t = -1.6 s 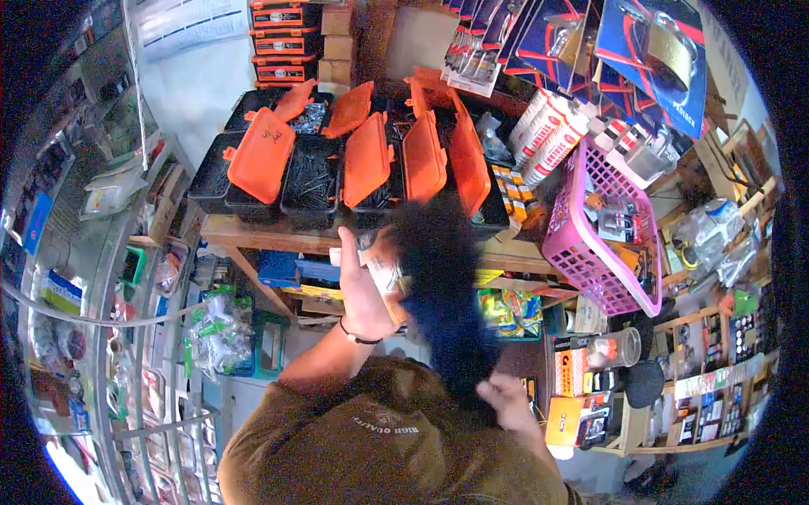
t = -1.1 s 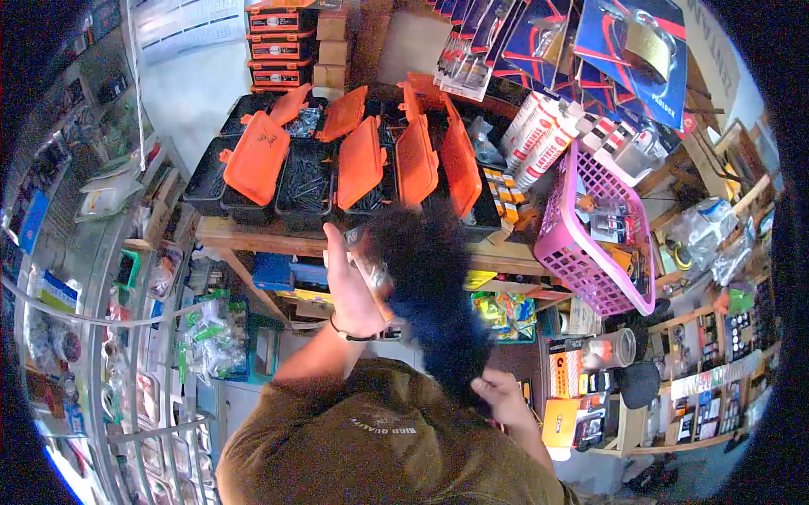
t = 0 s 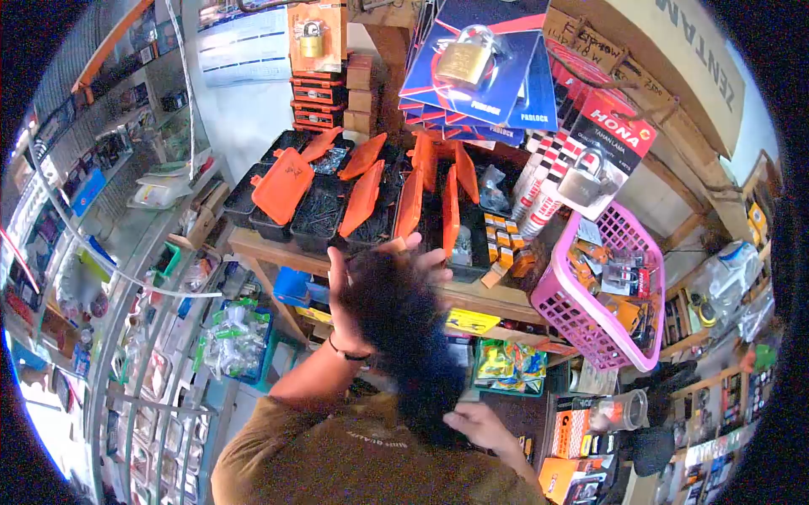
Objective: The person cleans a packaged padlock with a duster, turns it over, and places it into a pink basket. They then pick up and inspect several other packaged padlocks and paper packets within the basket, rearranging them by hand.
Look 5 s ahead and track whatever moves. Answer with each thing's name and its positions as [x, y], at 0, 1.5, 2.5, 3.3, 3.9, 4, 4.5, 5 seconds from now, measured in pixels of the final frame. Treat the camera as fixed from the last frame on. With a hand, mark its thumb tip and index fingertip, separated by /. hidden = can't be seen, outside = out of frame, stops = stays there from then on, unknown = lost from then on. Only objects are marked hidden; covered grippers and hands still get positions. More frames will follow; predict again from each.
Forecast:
black feather duster with pink handle: [408, 338] [376, 349] [386, 343] [403, 327] [441, 325] [433, 335] [400, 343] [401, 351]
left hand: [323, 245]/[414, 232] [313, 242]/[402, 236] [334, 239]/[418, 236] [323, 241]/[406, 232] [355, 254]/[394, 257] [352, 260]/[376, 263] [340, 271]/[392, 263] [347, 260]/[413, 250]
right hand: [446, 411]/[457, 417] [435, 413]/[444, 416] [438, 410]/[453, 414] [446, 396]/[452, 403] [463, 395]/[467, 408] [458, 403]/[464, 414] [443, 411]/[442, 414] [444, 412]/[452, 418]

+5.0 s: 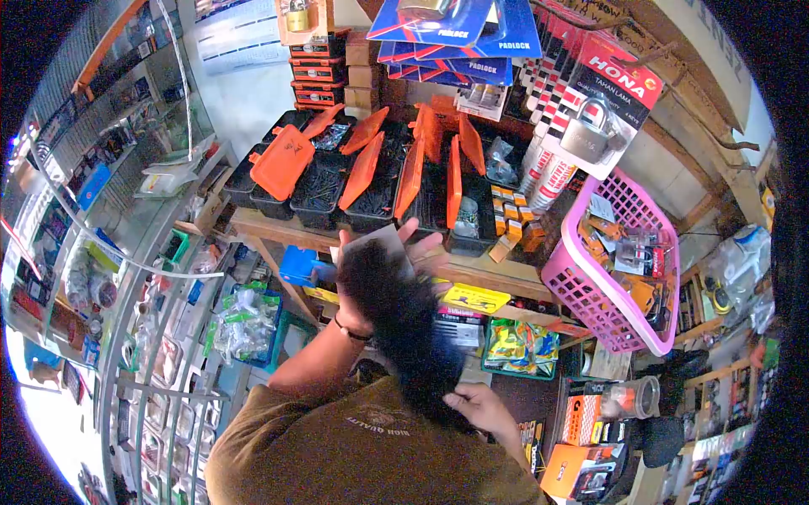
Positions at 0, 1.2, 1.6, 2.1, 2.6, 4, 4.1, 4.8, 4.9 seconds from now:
black feather duster with pink handle: [404, 328] [456, 311] [389, 313] [359, 331] [355, 317] [375, 303] [404, 280] [381, 291] [383, 292]
brass padlock on orange card: [382, 259] [409, 271] [393, 246] [363, 245] [332, 238] [323, 226] [328, 254] [324, 254] [319, 254]
left hand: [343, 230]/[413, 219] [383, 216]/[457, 223] [347, 205]/[426, 204] [335, 199]/[412, 202] [303, 205]/[371, 198] [289, 198]/[360, 189] [298, 214]/[360, 196] [309, 200]/[371, 194] [303, 201]/[370, 193]
right hand: [449, 393]/[457, 400] [458, 393]/[464, 400] [436, 382]/[445, 398] [411, 388]/[419, 396] [388, 389]/[402, 401] [403, 376]/[407, 388] [402, 378]/[404, 388] [407, 371]/[418, 387] [396, 376]/[410, 389]

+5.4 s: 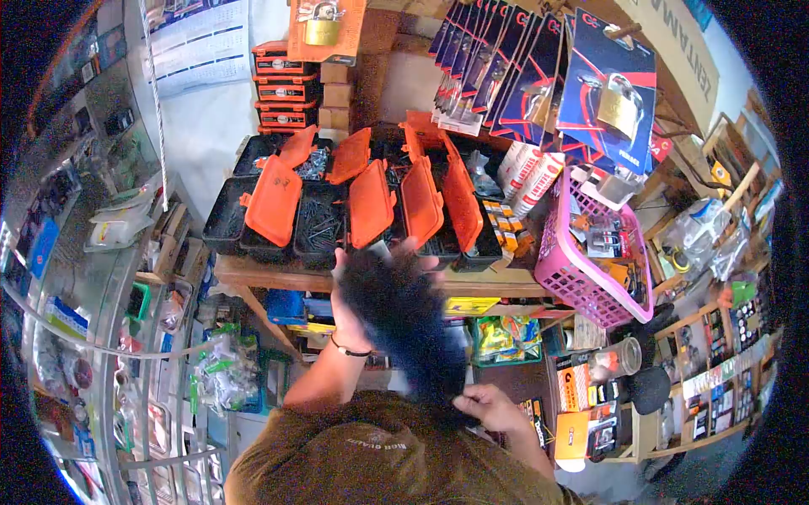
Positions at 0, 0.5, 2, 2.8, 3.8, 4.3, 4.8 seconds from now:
black feather duster with pink handle: [407, 326] [447, 306] hidden hidden [505, 174] stops
brass padlock on orange card: [379, 259] [374, 298] [319, 73] [337, 14] hidden hidden hidden
left hand: [333, 248]/[406, 234] [330, 262]/[385, 258] [275, 15]/outside outside [548, 307]/[553, 297] [609, 243]/[615, 237] [583, 209]/[593, 202]
right hand: [458, 395]/[462, 403] [483, 383]/[483, 390] [414, 224]/[421, 69] [343, 64]/[350, 6] [589, 333]/[592, 311] [631, 276]/[634, 265] [607, 266]/[607, 266]

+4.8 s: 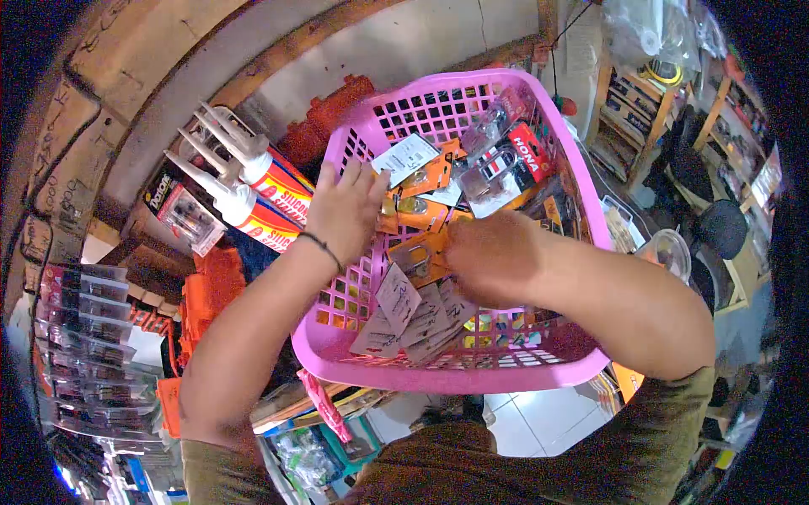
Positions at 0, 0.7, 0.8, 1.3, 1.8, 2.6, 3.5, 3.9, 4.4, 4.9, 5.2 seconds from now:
black feather duster with pink handle: [257, 256] [257, 256] [257, 256] [257, 256] [293, 304] [314, 412] [315, 492] [293, 462] [294, 463] [296, 474] [296, 466]
brass padlock on orange card: [411, 212] [412, 226] [404, 245] [302, 475] [278, 488] [262, 470] outside outside outside outside outside
left hand: [372, 199]/[381, 169] [369, 252]/[409, 187] [354, 293]/[395, 210] outside/[314, 448] [235, 493]/[269, 473] [229, 487]/[235, 456] outside/[213, 501] outside outside outside outside
right hand: [469, 275]/[476, 266] [428, 227]/[415, 177] [417, 258]/[401, 214] outside/[317, 482] [312, 398]/[320, 400] [408, 476]/[413, 475] [381, 469]/[385, 458] [369, 467]/[376, 456] [367, 467]/[374, 457] [361, 480]/[368, 467] [363, 473]/[367, 460]

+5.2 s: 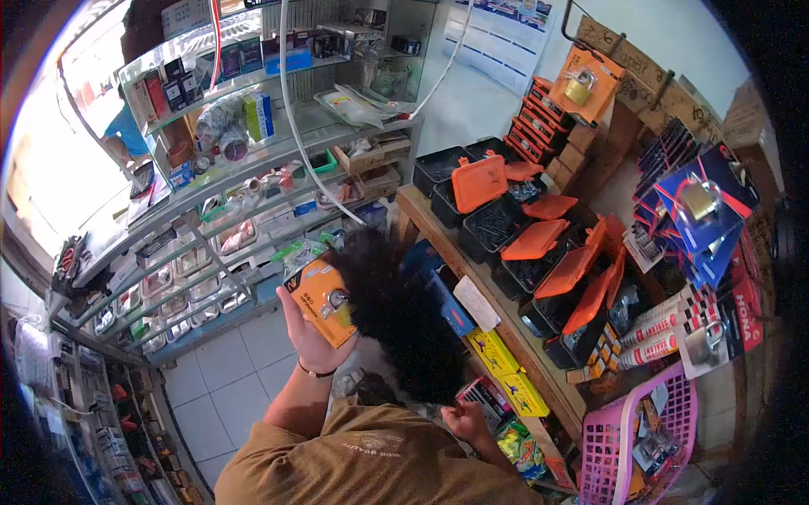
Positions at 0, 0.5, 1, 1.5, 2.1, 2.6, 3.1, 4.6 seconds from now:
black feather duster with pink handle: [398, 316] [414, 285] [389, 298] [389, 306] [422, 302] [398, 311] [420, 318] [481, 326]
brass padlock on orange card: [326, 300] [341, 250] [349, 204] [391, 198] [417, 188] [429, 215] [432, 211] [422, 242]
left hand: [270, 287]/[328, 255] [291, 237]/[343, 215] [321, 201]/[382, 191] [355, 179]/[418, 181] [396, 184]/[444, 184] [405, 194]/[456, 205] [401, 196]/[461, 207] [385, 212]/[437, 201]
right hand: [440, 412]/[454, 413] [446, 391]/[452, 393] [434, 392]/[449, 398] [436, 400]/[448, 408] [445, 408]/[455, 420] [435, 414]/[443, 428] [441, 423]/[450, 435] [440, 429]/[442, 438]

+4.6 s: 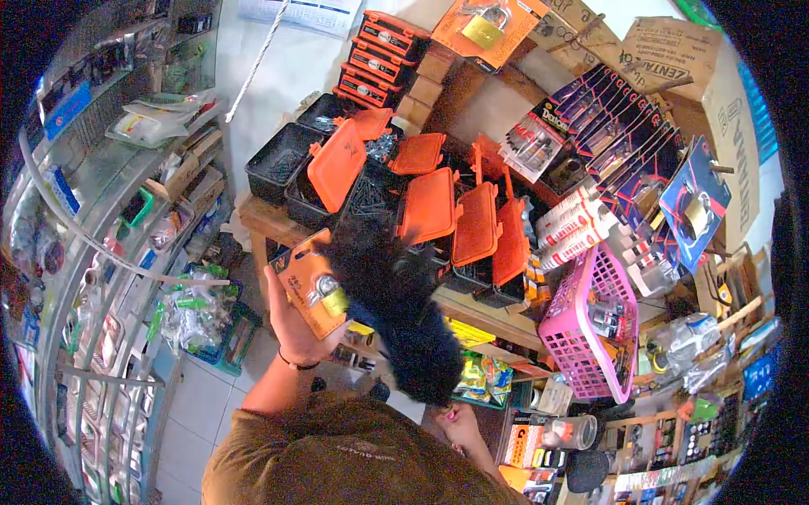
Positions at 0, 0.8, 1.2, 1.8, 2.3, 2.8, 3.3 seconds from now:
black feather duster with pink handle: [402, 309] [405, 314] [357, 361] [380, 357] [412, 344] [424, 342] [440, 357]
brass padlock on orange card: [319, 287] [341, 286] [376, 285] [450, 299] [467, 293] [444, 326] [453, 302]
left hand: [250, 267]/[313, 228] [282, 256]/[355, 234] [350, 257]/[407, 251] [446, 274]/[479, 273] [463, 291]/[493, 289] [441, 305]/[463, 282] [448, 310]/[462, 290]
right hand: [429, 418]/[434, 421] [433, 430]/[441, 434] [435, 438]/[441, 441] [458, 429]/[466, 434] [448, 436]/[451, 439] [455, 436]/[460, 439] [476, 446]/[480, 448]

